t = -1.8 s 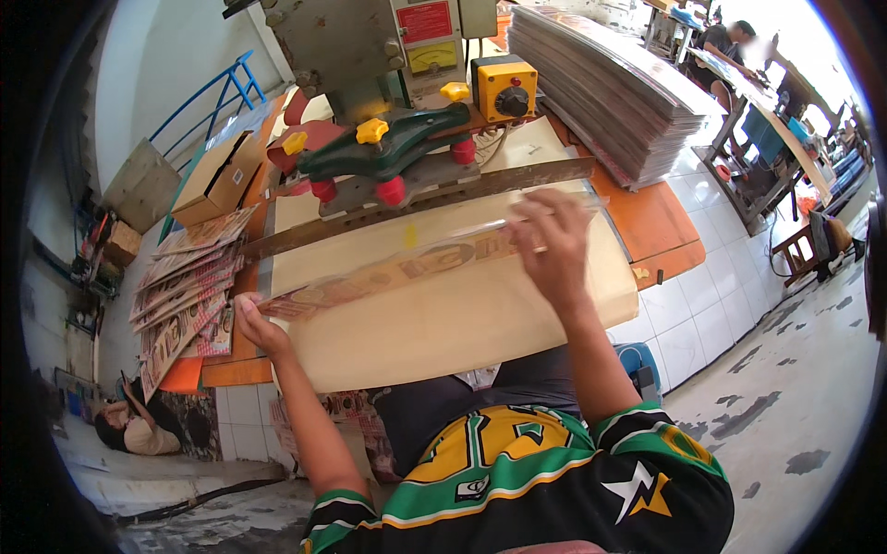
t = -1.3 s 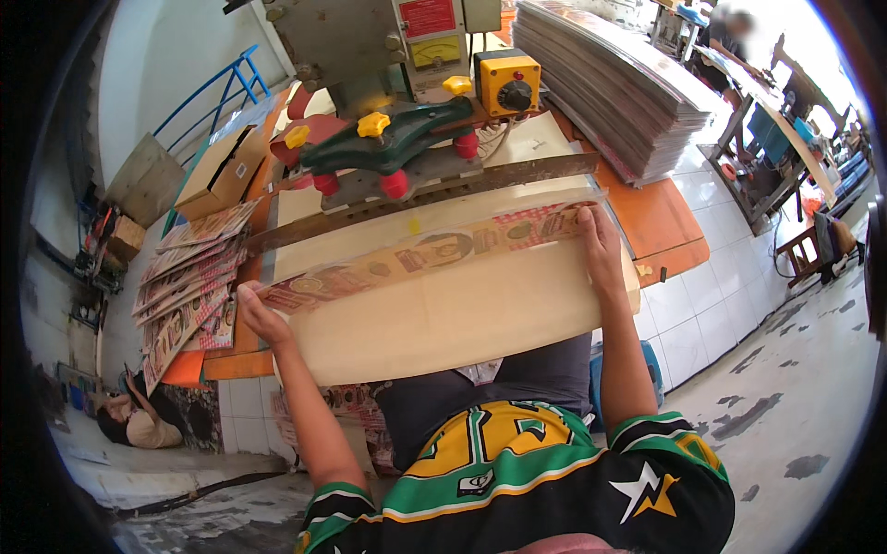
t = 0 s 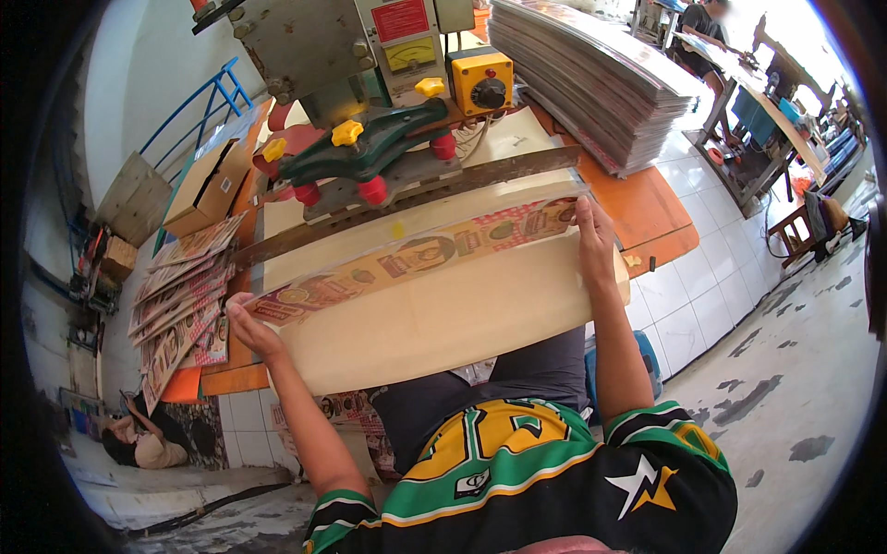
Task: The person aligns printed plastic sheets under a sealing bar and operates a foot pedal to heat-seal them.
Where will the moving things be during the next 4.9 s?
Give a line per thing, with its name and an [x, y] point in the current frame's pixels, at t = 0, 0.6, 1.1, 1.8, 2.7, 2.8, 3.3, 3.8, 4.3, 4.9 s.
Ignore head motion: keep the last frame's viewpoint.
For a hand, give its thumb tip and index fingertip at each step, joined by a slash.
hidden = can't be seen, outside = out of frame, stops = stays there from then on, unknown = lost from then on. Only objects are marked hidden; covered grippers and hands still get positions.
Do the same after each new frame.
left hand: [230, 307]/[249, 299] [230, 307]/[249, 299] [230, 309]/[245, 297] [229, 309]/[246, 300] [224, 308]/[232, 294] [225, 308]/[233, 294] [226, 308]/[236, 293] [226, 308]/[235, 293] [221, 311]/[231, 301] [219, 315]/[224, 300]
right hand: [583, 199]/[564, 208] [585, 199]/[565, 209] [586, 200]/[567, 209] [587, 200]/[566, 205] [556, 212]/[562, 223] [556, 213]/[560, 219] [552, 217]/[550, 208] [550, 217]/[549, 207] [543, 229]/[544, 221] [537, 246]/[539, 235]

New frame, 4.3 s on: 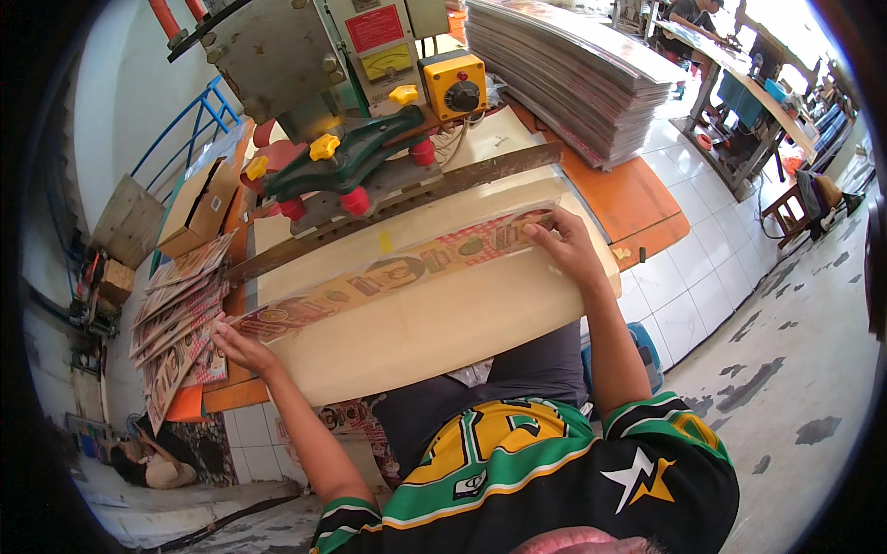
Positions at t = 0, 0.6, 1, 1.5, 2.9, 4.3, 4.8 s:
long printed sauce advertisement sheet in clear plastic: [384, 276] [389, 280] [390, 281] [376, 281] [374, 294] stops
left hand: [218, 328]/[227, 318] [216, 333]/[220, 317] [216, 332]/[220, 315] [211, 323]/[192, 328] [517, 251]/[509, 239] [524, 252]/[511, 242] [512, 249]/[513, 239]
right hand: [528, 228]/[530, 220] [523, 246]/[525, 234] [521, 249]/[523, 235] [512, 254]/[508, 246] [489, 273]/[475, 264] [491, 276]/[482, 273] [490, 276]/[484, 271]

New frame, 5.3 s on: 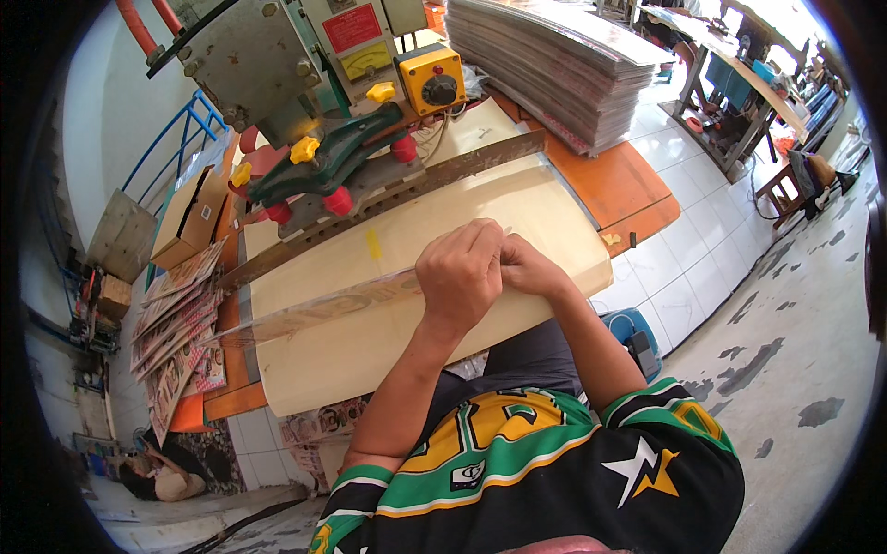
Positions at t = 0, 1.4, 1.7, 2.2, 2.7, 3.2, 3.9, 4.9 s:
long printed sauce advertisement sheet in clear plastic: [360, 295] [352, 293] [341, 301] [484, 313] [586, 330] [591, 230] [505, 252] [421, 289]
left hand: [495, 242]/[497, 236] [407, 204]/[423, 220] [362, 238]/[373, 248] [117, 383]/[128, 386] [131, 441]/[136, 440] [137, 456]/[145, 454] [272, 480]/[281, 472] outside
right hand: [482, 270]/[474, 264] [470, 269]/[466, 262] [480, 271]/[477, 263] [655, 227]/[643, 209] [735, 207]/[720, 193] [746, 200]/[735, 185] [674, 199]/[659, 188] [567, 206]/[553, 198]

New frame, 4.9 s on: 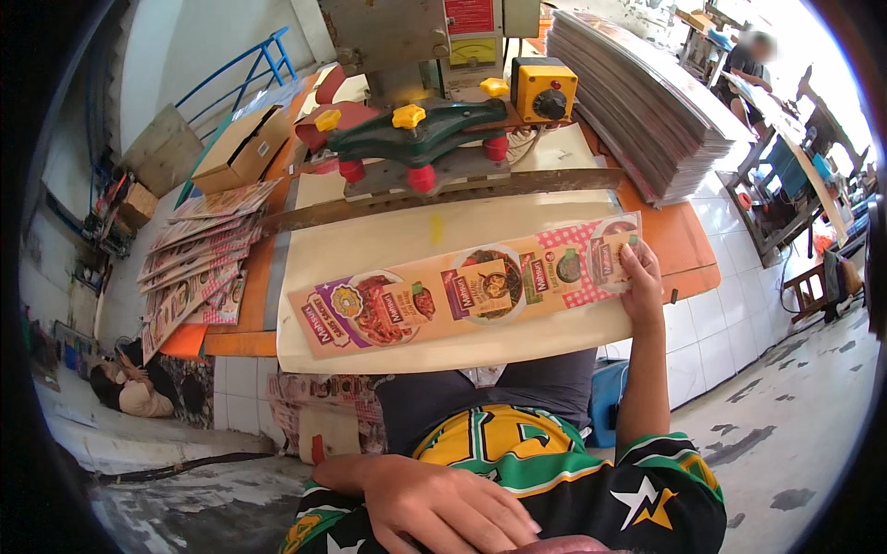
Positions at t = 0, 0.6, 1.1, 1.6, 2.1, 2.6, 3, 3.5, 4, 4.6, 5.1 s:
long printed sauce advertisement sheet in clear plastic: [468, 287] [470, 287] [463, 272] [467, 252] [454, 268] [456, 277] [459, 271] [456, 266] [463, 266] [466, 267] [474, 278]
left hand: outside outside [392, 498]/[418, 474] [303, 279]/[277, 261] [283, 287]/[273, 275] [271, 295]/[271, 284] [273, 292]/[271, 280] [282, 290]/[277, 277] [288, 289]/[282, 277] [289, 290]/[285, 280] [281, 297]/[286, 299]
right hand: [628, 248]/[616, 235] [630, 248]/[618, 235] [638, 248]/[627, 232] [625, 258]/[618, 241] [601, 271]/[596, 265] [628, 279]/[600, 264] [632, 263]/[607, 257] [625, 250]/[605, 247] [638, 246]/[613, 239] [642, 243]/[623, 236] [655, 250]/[633, 235]

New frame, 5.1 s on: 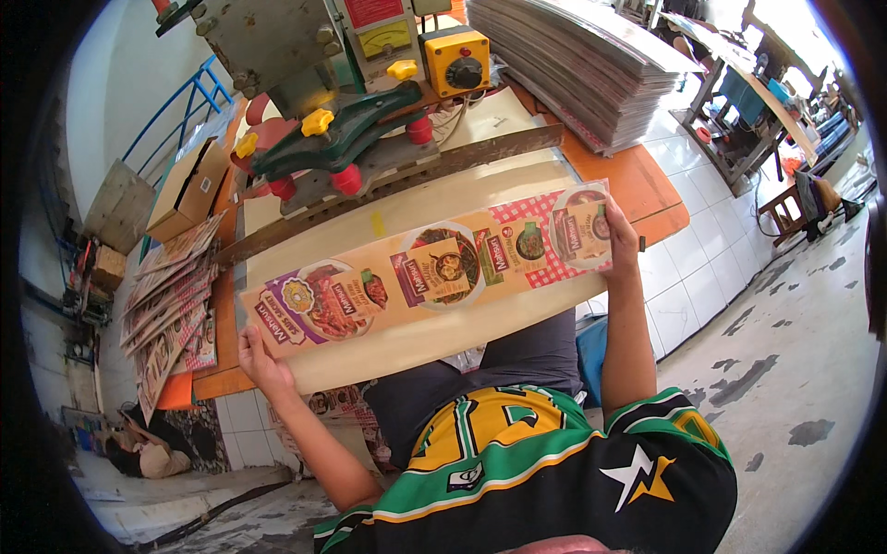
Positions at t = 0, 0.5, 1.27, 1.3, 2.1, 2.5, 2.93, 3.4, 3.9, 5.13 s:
long printed sauce advertisement sheet in clear plastic: [425, 269] [429, 276] [430, 273] [431, 273] [435, 279] [430, 272] [408, 265] stops
left hand: [249, 328]/[255, 329] [254, 323]/[260, 325] [256, 318]/[263, 320] [256, 318]/[263, 320] [260, 317]/[267, 319] [255, 321]/[262, 320] [256, 325]/[242, 306] [254, 327]/[241, 311] [253, 326]/[241, 311] [249, 332]/[243, 320]
right hand: [612, 202]/[585, 190] [618, 204]/[589, 198] [610, 197]/[584, 191] [608, 197]/[582, 191] [609, 204]/[589, 200] [607, 197]/[584, 192] [585, 195]/[577, 203] [578, 194]/[575, 208] [577, 191]/[564, 200] [583, 192]/[569, 200]

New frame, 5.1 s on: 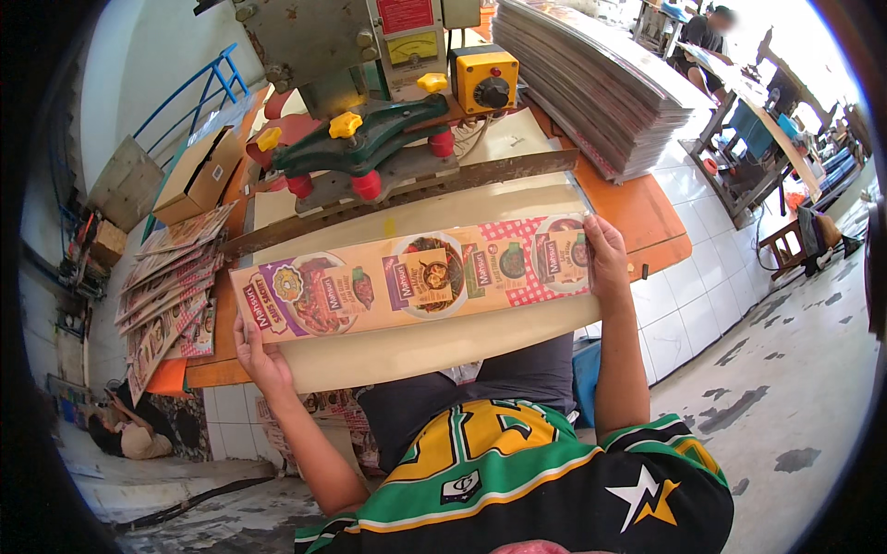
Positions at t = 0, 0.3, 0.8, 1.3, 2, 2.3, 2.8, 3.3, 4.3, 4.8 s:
long printed sauce advertisement sheet in clear plastic: [412, 278] [413, 279] [414, 279] [414, 280] [418, 267] [416, 260] [413, 275] [384, 282] [166, 264] [175, 245]
left hand: [250, 325]/[245, 312] [254, 323]/[247, 309] [255, 322]/[249, 310] [254, 325]/[249, 311] [252, 324]/[249, 317] [253, 320]/[255, 314] [241, 325]/[246, 311] [258, 350]/[263, 332] [156, 292]/[162, 291] [163, 262]/[169, 263]
right hand: [591, 217]/[577, 224] [592, 217]/[581, 226] [590, 220]/[572, 224] [593, 217]/[575, 221] [593, 211]/[580, 212] [585, 216]/[574, 217] [603, 220]/[599, 233] [569, 228]/[566, 241] [526, 264]/[522, 274] [530, 262]/[525, 272]

